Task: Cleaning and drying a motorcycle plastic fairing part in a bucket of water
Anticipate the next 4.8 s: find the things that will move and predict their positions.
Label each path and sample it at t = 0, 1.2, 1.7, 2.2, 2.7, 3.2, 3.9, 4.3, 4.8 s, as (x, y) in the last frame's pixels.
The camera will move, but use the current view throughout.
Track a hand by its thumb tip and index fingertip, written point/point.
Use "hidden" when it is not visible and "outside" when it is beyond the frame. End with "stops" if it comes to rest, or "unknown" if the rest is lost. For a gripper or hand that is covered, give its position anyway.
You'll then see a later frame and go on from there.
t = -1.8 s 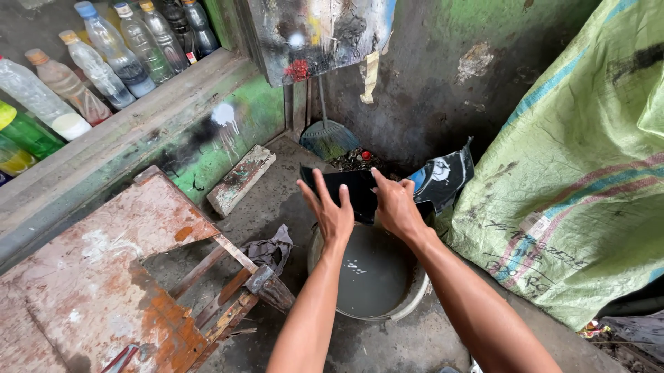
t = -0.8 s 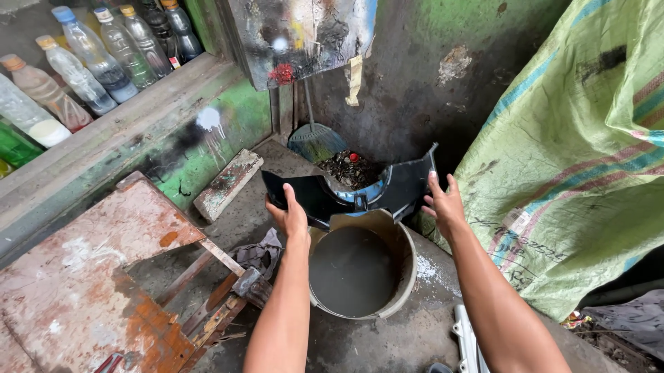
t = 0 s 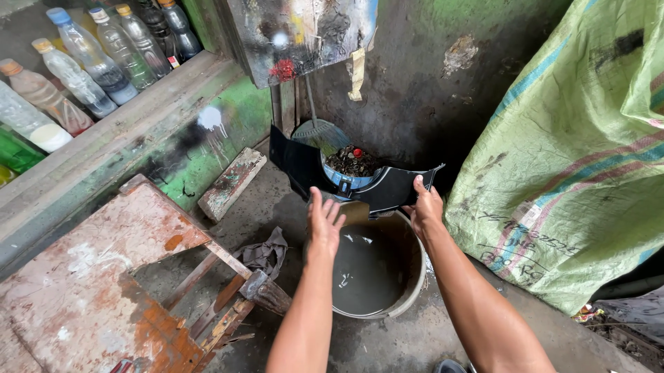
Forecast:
black plastic motorcycle fairing: (351, 188) (339, 197) (334, 197) (335, 196) (334, 196) (336, 196) (336, 193) stops
left hand: (310, 184)/(315, 200) (323, 192)/(324, 203) (317, 192)/(319, 204) (313, 193)/(317, 205) (312, 192)/(317, 205) (309, 189)/(319, 202) (312, 180)/(319, 193) stops
right hand: (421, 176)/(420, 183) (392, 228)/(382, 234) (391, 265)/(377, 268) (341, 223)/(330, 227) (384, 171)/(381, 161) (352, 198)/(373, 170) (359, 197)/(367, 170) (342, 199)/(358, 172) (344, 203)/(342, 201)

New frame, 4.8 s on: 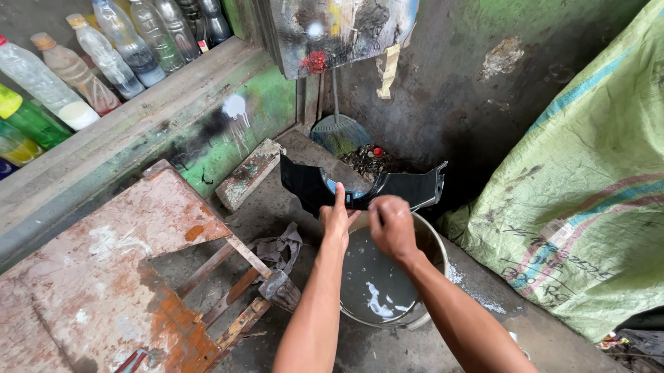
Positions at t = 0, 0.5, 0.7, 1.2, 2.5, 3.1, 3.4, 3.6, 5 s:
black plastic motorcycle fairing: (359, 194) (358, 194) (356, 194) (349, 190) (402, 144) (398, 156) (397, 169) (400, 168) (394, 168)
left hand: (339, 183)/(340, 198) (342, 186)/(343, 202) (339, 185)/(340, 202) (327, 188)/(327, 202) (407, 150)/(361, 143) (374, 160)/(336, 162) (377, 168)/(350, 170) (373, 164)/(352, 168) (379, 179)/(380, 169)
right hand: (371, 209)/(369, 207) (360, 199)/(380, 174) (356, 216)/(369, 186) (416, 190)/(429, 179) (384, 187)/(415, 158) (366, 209)/(374, 175) (363, 217)/(377, 187) (362, 217)/(378, 186) (395, 174)/(418, 132)

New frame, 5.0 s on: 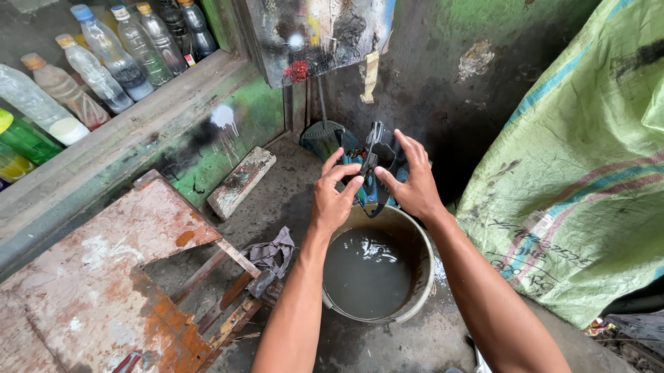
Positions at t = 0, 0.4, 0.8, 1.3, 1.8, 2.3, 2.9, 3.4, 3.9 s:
left hand: (360, 180)/(361, 170) (357, 178)/(358, 172) (357, 182)/(358, 174) (357, 180)/(358, 173) (356, 179)/(356, 172) (352, 177)/(353, 170) (332, 162)/(332, 155) (304, 167)/(306, 160) (296, 176)/(295, 169)
right hand: (375, 174)/(395, 133) (371, 179)/(394, 136) (372, 179)/(390, 134) (373, 179)/(393, 136) (372, 179)/(390, 134) (389, 178)/(400, 151) (385, 160)/(395, 128) (363, 178)/(369, 144) (379, 195)/(393, 157)

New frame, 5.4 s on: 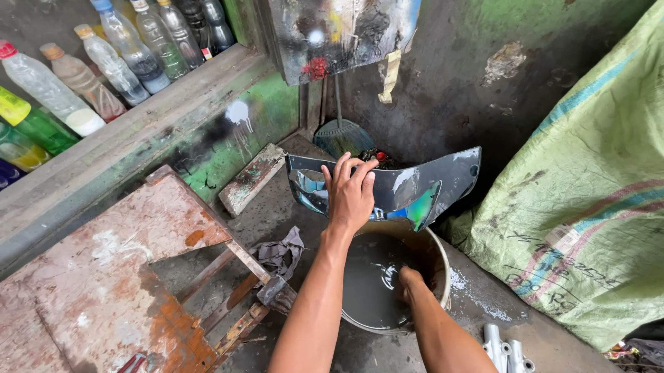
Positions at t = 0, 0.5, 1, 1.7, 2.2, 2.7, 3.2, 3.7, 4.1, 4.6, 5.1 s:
black plastic motorcycle fairing: (383, 191) (388, 188) (389, 184) (388, 187) (389, 189) (387, 171) (332, 159) (191, 205) (79, 272) outside outside
left hand: (372, 174)/(377, 163) (369, 173)/(376, 162) (382, 175)/(378, 164) (389, 173)/(380, 168) (392, 175)/(383, 170) (380, 162)/(368, 158) (314, 144)/(300, 138) (41, 268)/outside outside outside outside
right hand: (405, 272)/(398, 275) (381, 219)/(370, 228) (426, 158)/(414, 155) (434, 194)/(451, 168) (434, 214)/(450, 202) (440, 181)/(463, 164) (395, 152)/(448, 122) (301, 171)/(345, 145) (213, 212)/(253, 179) (135, 274)/(151, 233) (101, 300)/(113, 254)

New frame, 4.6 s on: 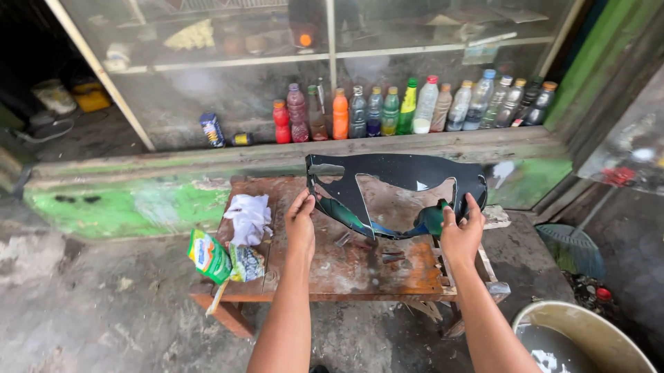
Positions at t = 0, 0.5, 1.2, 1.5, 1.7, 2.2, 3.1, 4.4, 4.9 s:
black plastic motorcycle fairing: (395, 190) (376, 193) (376, 194) (372, 195) (371, 196) (366, 204) (362, 205) (369, 206) (369, 206)
white cloth: (248, 218) (248, 218) (248, 218) (248, 218) (248, 218) (248, 218) (248, 218) (267, 211) (275, 225)
left hand: (313, 200)/(312, 189) (290, 206)/(290, 195) (282, 200)/(292, 203) (287, 201)/(290, 206) (284, 201)/(287, 204) (282, 203)/(283, 205) (276, 202)/(284, 210) (265, 223)/(261, 211) (266, 239)/(263, 224)
right hand: (448, 210)/(469, 196) (428, 209)/(448, 193) (423, 210)/(448, 192) (417, 211)/(441, 194) (419, 208)/(439, 192) (410, 209)/(426, 192) (395, 211)/(407, 198) (343, 225)/(341, 218) (304, 249)/(302, 225)

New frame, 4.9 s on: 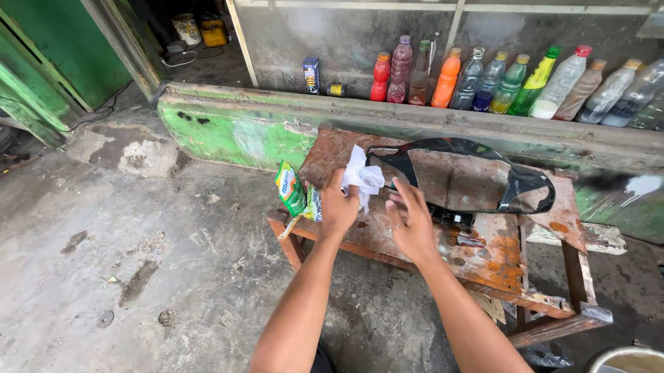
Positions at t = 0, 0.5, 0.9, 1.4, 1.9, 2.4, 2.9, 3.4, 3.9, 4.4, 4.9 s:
white cloth: (361, 176) (465, 207) (619, 275) outside outside outside outside outside outside outside outside
left hand: (351, 186)/(351, 172) (455, 218)/(455, 207) (585, 290)/(593, 264) outside outside outside outside outside outside outside outside
right hand: (390, 203)/(393, 179) (480, 201)/(476, 195) (615, 278)/(621, 269) outside outside outside outside outside outside outside outside

